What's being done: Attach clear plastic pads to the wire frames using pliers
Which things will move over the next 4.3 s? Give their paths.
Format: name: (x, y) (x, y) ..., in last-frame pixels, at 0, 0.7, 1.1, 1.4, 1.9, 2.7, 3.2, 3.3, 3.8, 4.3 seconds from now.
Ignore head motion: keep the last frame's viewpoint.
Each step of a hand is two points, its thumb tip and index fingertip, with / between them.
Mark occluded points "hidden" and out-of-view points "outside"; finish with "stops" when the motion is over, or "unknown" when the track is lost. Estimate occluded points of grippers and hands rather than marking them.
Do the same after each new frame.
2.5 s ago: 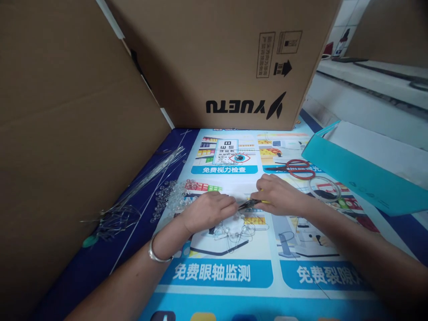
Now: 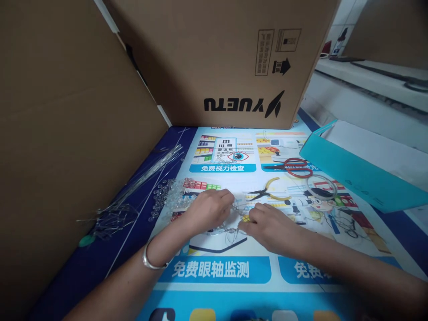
wire frame with clear plastic pieces: (232, 223) (237, 224) (238, 225) (239, 225) (239, 227) (236, 232) (236, 234) (236, 235) stops
left hand: (227, 205)/(227, 206) (229, 206)/(229, 209) (227, 209)/(231, 211) (231, 212)/(239, 210) (238, 211)/(240, 213) (236, 213)/(236, 215) (237, 214)/(240, 217) (237, 215)/(240, 217) (239, 217)/(238, 219) (239, 218)/(238, 219)
right hand: (250, 230)/(244, 229) (260, 217)/(258, 220) (261, 218)/(256, 219) (259, 217)/(257, 220) (257, 216)/(256, 220) (252, 230)/(251, 234) (254, 231)/(250, 235) stops

